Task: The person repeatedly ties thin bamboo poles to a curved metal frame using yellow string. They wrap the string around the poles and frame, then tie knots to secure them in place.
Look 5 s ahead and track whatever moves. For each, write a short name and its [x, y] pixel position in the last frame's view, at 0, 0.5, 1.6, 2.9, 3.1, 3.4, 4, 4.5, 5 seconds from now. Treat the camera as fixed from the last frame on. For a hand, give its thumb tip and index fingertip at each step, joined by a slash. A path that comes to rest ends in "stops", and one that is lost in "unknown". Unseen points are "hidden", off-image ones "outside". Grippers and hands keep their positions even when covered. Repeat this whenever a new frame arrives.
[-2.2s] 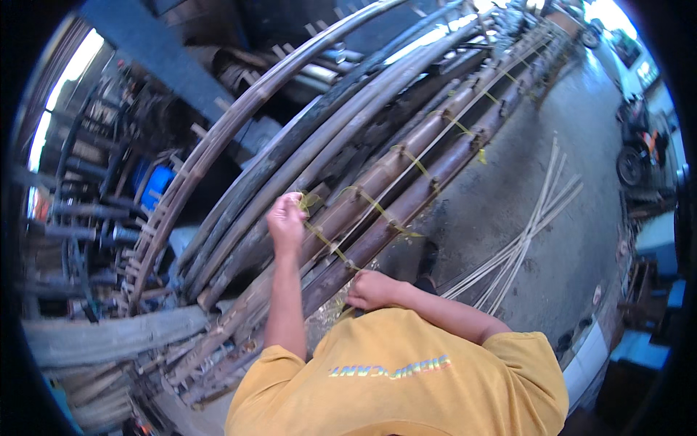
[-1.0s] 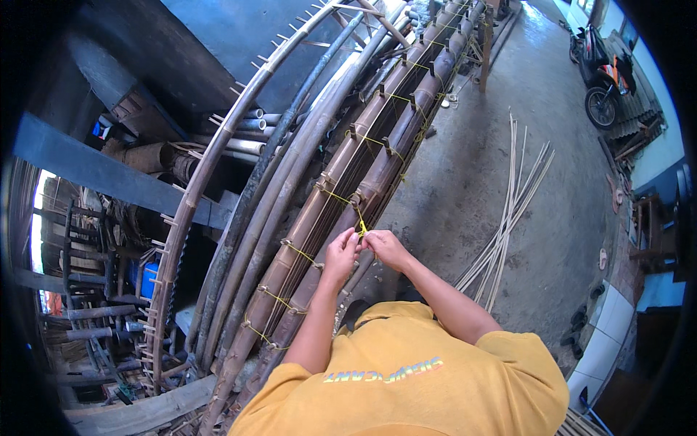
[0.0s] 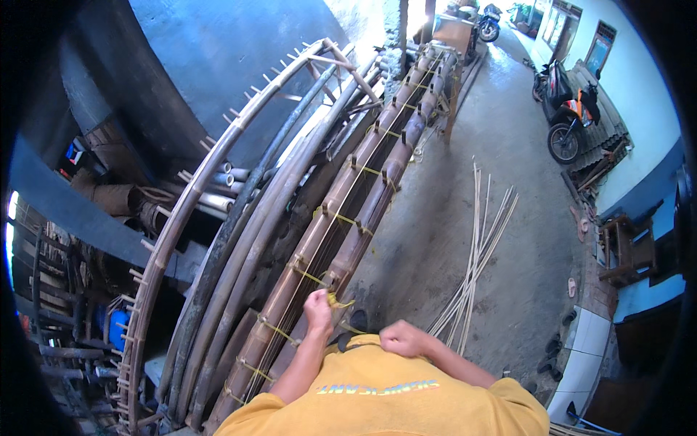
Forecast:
yellow string: [330, 296] [329, 288] [304, 277] [308, 285] [308, 286] [314, 286] [308, 281] [308, 288] [310, 300]
left hand: [324, 289]/[328, 290] [338, 299]/[341, 298] [336, 294]/[341, 294] [346, 289]/[349, 288] [346, 290]/[350, 288] [347, 294]/[347, 296] [342, 299]/[343, 300] [324, 321]/[327, 324] [358, 308]/[359, 307]
right hand: [382, 343]/[391, 346] [359, 293]/[356, 294] [340, 295]/[344, 290] [347, 289]/[349, 285] [348, 291]/[353, 285] [350, 291]/[354, 286] [346, 296]/[346, 289] [361, 286]/[365, 282] [348, 300]/[356, 304]

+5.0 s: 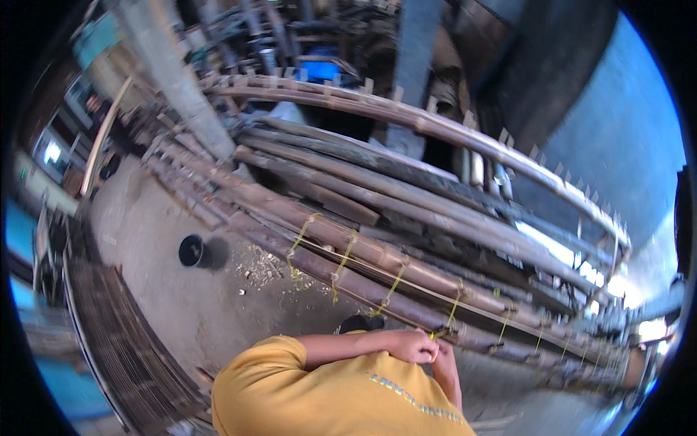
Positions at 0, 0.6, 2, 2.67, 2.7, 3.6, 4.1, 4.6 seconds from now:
yellow string: [448, 325] [445, 326] [444, 324] [438, 309] [438, 308] [443, 311] stops
left hand: [428, 360]/[427, 360] [406, 354]/[401, 337] [431, 341]/[432, 336] [419, 327]/[416, 328] [420, 326]/[416, 328] [424, 331]/[423, 334] [423, 327]/[421, 328] [428, 324]/[426, 324]
right hand: [429, 344]/[423, 351] [532, 375]/[522, 383] [441, 342]/[434, 344] [423, 335]/[425, 338] [423, 335]/[426, 338] [431, 336]/[433, 336] [424, 331]/[428, 333] [429, 327]/[425, 329]

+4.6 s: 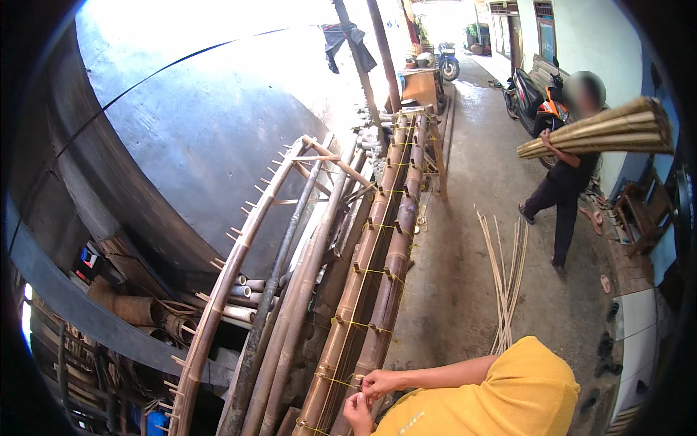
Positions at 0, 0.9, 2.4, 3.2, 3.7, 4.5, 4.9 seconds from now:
left hand: [360, 395]/[362, 396] [365, 394]/[365, 394] [397, 433]/[393, 428] outside unknown
right hand: [363, 394]/[368, 395] [366, 389]/[369, 393] [394, 426]/[392, 427] outside outside outside outside

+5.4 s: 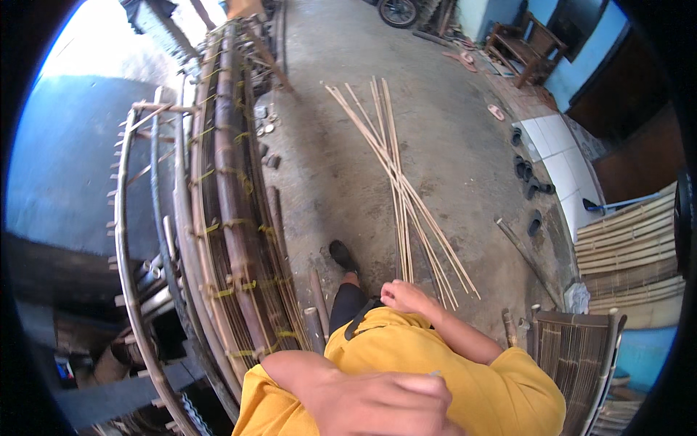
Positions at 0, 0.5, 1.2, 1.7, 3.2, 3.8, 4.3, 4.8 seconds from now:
thin bamboo strip: hidden hidden [387, 156] [397, 161] [221, 193] [210, 120] [218, 106] [228, 92]
left hand: outside [354, 169]/[351, 168] [357, 224]/[335, 215] [352, 223]/[336, 208] [214, 248]/[224, 266] [202, 100]/[193, 107] [218, 54]/[214, 57] [221, 52]/[220, 56]
right hand: [384, 299]/[386, 296] [399, 210]/[400, 213] [411, 205]/[412, 206] [411, 208]/[412, 210] [221, 193]/[227, 203] [279, 92]/[284, 98] [271, 49]/[271, 53] [236, 41]/[236, 45]

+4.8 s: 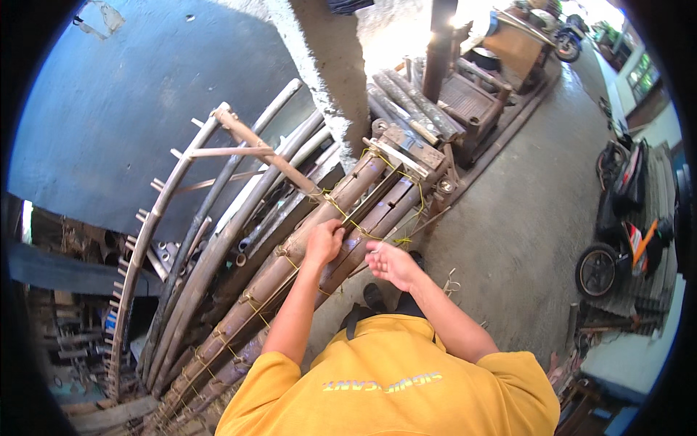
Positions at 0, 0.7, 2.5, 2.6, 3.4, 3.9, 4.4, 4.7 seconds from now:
yellow string: [290, 259] [290, 259] [290, 259] [290, 259] [305, 264] [296, 279] [312, 277] [265, 314]
yellow string: [351, 221] [377, 272] [403, 183] [403, 182] [295, 273] stops
thin bamboo strip: [318, 257] [304, 280] [273, 309] stops
left hand: [343, 229]/[341, 225] [345, 227]/[345, 229] [359, 138]/[364, 143] [348, 132]/[353, 137] [310, 276]/[303, 271] [299, 271]/[300, 269] [274, 228]/[276, 229] [257, 307]/[257, 303]
right hand: [380, 243]/[371, 250] [335, 246]/[347, 250] [422, 225]/[431, 229] [426, 225]/[433, 229] [333, 263]/[328, 271] [302, 315]/[316, 314] [328, 341]/[309, 326] [293, 333]/[283, 335]

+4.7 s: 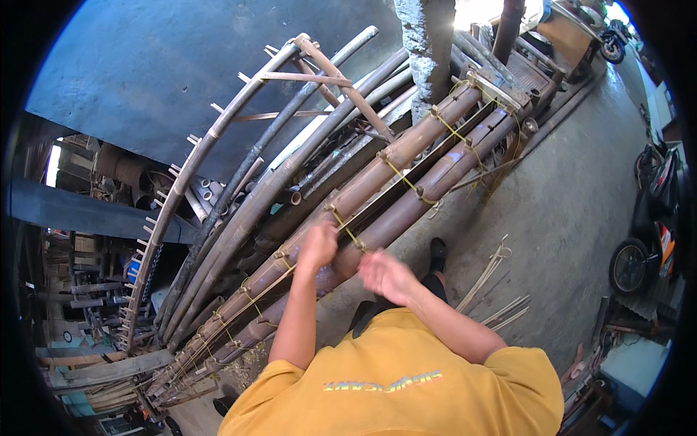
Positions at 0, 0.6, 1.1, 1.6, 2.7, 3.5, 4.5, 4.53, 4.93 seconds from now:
yellow string: [253, 302] [253, 302] [253, 302] [253, 302] [260, 314] [255, 317] [189, 347] [201, 356] [228, 340]
yellow string: [285, 263] [285, 263] [292, 251] [295, 245] [354, 228] stops
yellow string: [348, 231] [282, 211] [371, 244] [384, 199] stops
left hand: [335, 226]/[333, 224] [337, 235]/[339, 233] [314, 184]/[313, 186] [297, 272]/[292, 257] [245, 259]/[245, 251] [254, 293]/[258, 291] [236, 321]/[233, 316] [236, 320]/[235, 315] [229, 318]/[234, 315]
right hand: [378, 255]/[364, 260] [312, 254]/[317, 263] [499, 264]/[490, 263] [266, 282]/[266, 292] [280, 339]/[278, 337] [269, 343]/[284, 343] [196, 330]/[202, 332] [200, 321]/[210, 320] [235, 363]/[247, 363]

